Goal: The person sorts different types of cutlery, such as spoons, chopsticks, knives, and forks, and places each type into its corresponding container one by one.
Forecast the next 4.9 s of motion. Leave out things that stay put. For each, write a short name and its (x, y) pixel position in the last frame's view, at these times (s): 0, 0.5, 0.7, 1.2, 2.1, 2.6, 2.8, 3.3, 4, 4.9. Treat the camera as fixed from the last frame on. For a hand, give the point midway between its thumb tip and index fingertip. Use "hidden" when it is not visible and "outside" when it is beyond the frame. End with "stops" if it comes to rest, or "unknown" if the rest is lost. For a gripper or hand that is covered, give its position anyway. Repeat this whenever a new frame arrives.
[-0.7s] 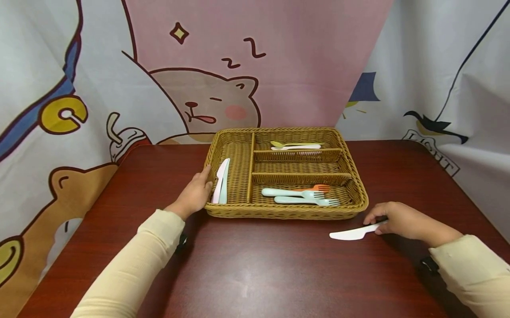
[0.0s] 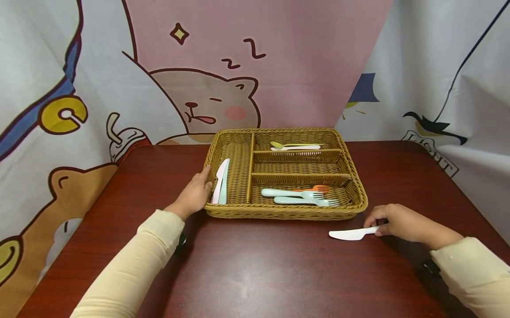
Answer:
white plastic knife: (359, 233) (356, 235) (354, 235) (332, 223) (288, 187) (274, 169) (267, 165) (252, 162) (234, 163) (221, 170)
right hand: (376, 234) (373, 239) (367, 238) (342, 227) (296, 195) (280, 176) (272, 170) (257, 165) (237, 165) (225, 170)

